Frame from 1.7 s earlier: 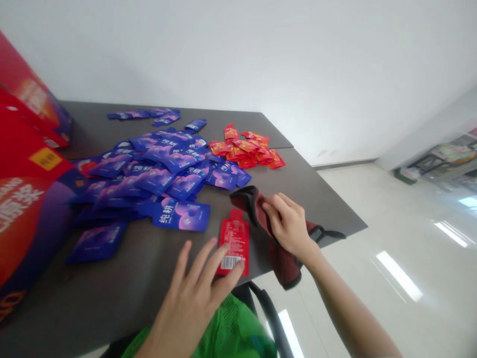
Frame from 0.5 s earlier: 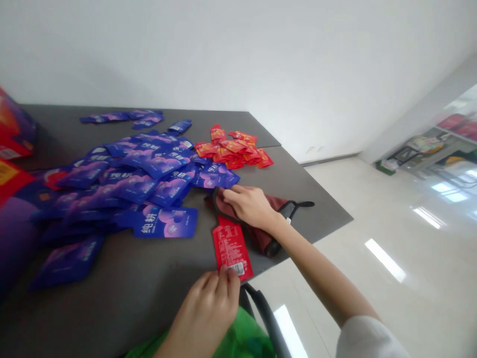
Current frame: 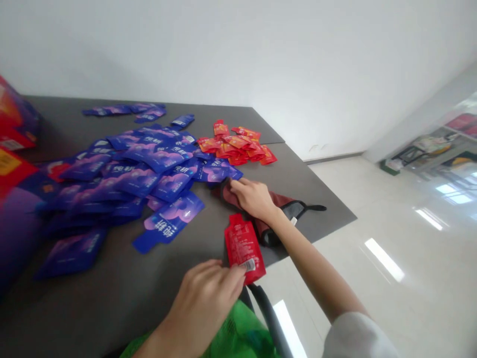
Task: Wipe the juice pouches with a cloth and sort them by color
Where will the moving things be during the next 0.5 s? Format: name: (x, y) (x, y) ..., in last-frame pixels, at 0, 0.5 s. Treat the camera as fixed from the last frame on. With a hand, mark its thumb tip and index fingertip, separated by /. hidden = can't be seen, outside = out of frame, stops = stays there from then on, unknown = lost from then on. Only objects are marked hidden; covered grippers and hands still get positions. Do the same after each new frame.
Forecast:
brown cloth with black trim: (268, 213) (284, 207)
red juice pouch: (244, 250) (218, 232)
left hand: (232, 274)/(241, 276) (204, 267)/(204, 246)
right hand: (234, 192)/(233, 194) (294, 181)/(292, 191)

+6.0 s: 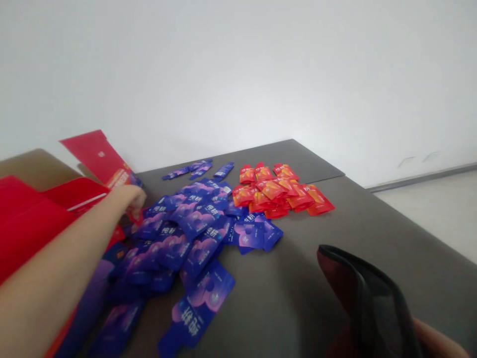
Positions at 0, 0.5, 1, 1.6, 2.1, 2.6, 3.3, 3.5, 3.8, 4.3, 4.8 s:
brown cloth with black trim: hidden (365, 324) outside hidden outside outside outside (296, 315) outside (292, 323) (308, 295)
red juice pouch: hidden (183, 142) outside outside outside outside outside outside (278, 308) outside outside

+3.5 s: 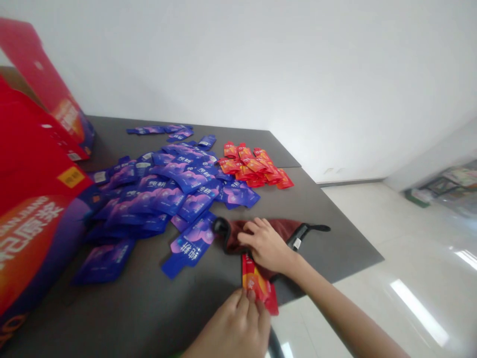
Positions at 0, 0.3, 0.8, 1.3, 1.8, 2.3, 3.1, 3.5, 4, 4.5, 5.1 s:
brown cloth with black trim: (268, 239) (256, 276) (273, 234) (278, 226) (297, 239) (269, 263) (272, 224) (265, 258) (316, 228) (323, 236) (341, 237)
red juice pouch: (258, 281) (255, 238) (258, 277) (266, 283) (244, 254) (237, 236) (254, 263) (253, 263) (252, 271) (259, 255) (252, 127)
left hand: (259, 314)/(261, 301) (257, 319)/(258, 310) (257, 314)/(257, 305) (258, 305)/(260, 312) (242, 286)/(245, 265) (236, 290)/(244, 288) (252, 298)/(258, 290) (256, 306)/(260, 304) (239, 286)/(236, 276) (251, 283)/(259, 275) (253, 128)/(239, 129)
right hand: (248, 240)/(243, 242) (260, 265)/(257, 268) (264, 228)/(262, 233) (265, 213)/(264, 217) (303, 223)/(296, 223) (240, 267)/(235, 264) (249, 227)/(243, 224) (244, 266)/(240, 262) (313, 205)/(308, 205) (313, 214)/(308, 212) (327, 219)/(325, 214)

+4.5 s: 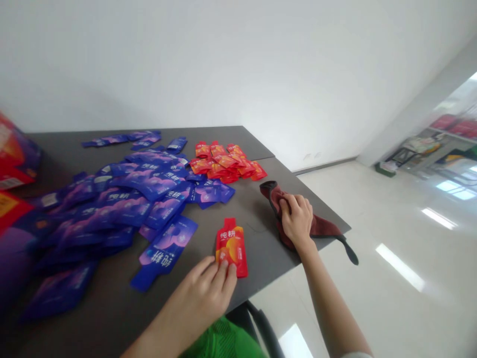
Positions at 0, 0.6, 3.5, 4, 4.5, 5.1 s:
brown cloth with black trim: (294, 219) (309, 217) (283, 209) (262, 258) (250, 266) (253, 249)
red juice pouch: (232, 249) (211, 123) hidden hidden hidden hidden
blue juice pouch: (177, 145) hidden (195, 131) (222, 281) (222, 296) (230, 281)
left hand: (223, 278)/(234, 268) (209, 124)/(199, 127) (173, 103)/(162, 124) (188, 316)/(201, 291) (206, 322)/(220, 308) (225, 328)/(237, 313)
right hand: (283, 200)/(280, 199) (296, 202)/(294, 198) (286, 191)/(282, 189) (265, 236)/(259, 231) (222, 255)/(220, 255) (224, 243)/(223, 243)

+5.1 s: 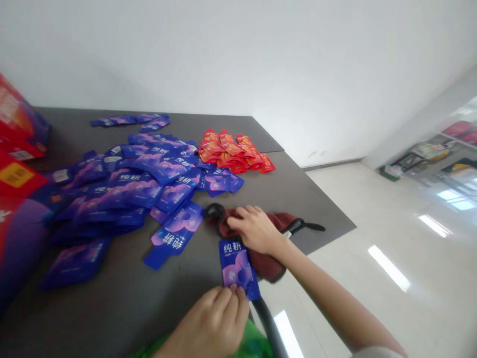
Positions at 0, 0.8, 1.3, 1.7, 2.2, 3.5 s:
brown cloth with black trim: (261, 239) (253, 235) (253, 208) (258, 232) (281, 222) (278, 216)
blue juice pouch: (238, 266) (222, 246) (230, 241) (231, 245) (244, 251) (252, 243)
left hand: (234, 308)/(244, 296) (211, 282)/(228, 268) (216, 279)/(232, 264) (226, 271)/(234, 270) (216, 275)/(222, 257) (237, 257)/(241, 265)
right hand: (233, 231)/(231, 231) (236, 221)/(234, 223) (226, 203)/(222, 202) (234, 226)/(231, 225) (270, 196)/(265, 198) (258, 197)/(255, 200)

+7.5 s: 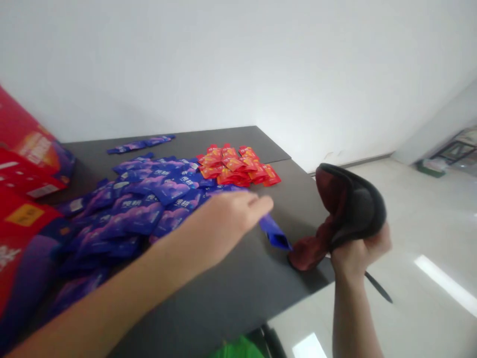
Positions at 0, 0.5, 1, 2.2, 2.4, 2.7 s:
brown cloth with black trim: (282, 245) (293, 306) (311, 256) (317, 227) (323, 222) (313, 258)
blue juice pouch: (274, 234) (264, 253) (276, 295) (249, 284) (231, 277) (247, 276)
left hand: (244, 213)/(261, 213) (285, 336)/(286, 301) outside/(280, 297) (243, 302)/(240, 315) (221, 297)/(215, 294) (228, 297)/(242, 276)

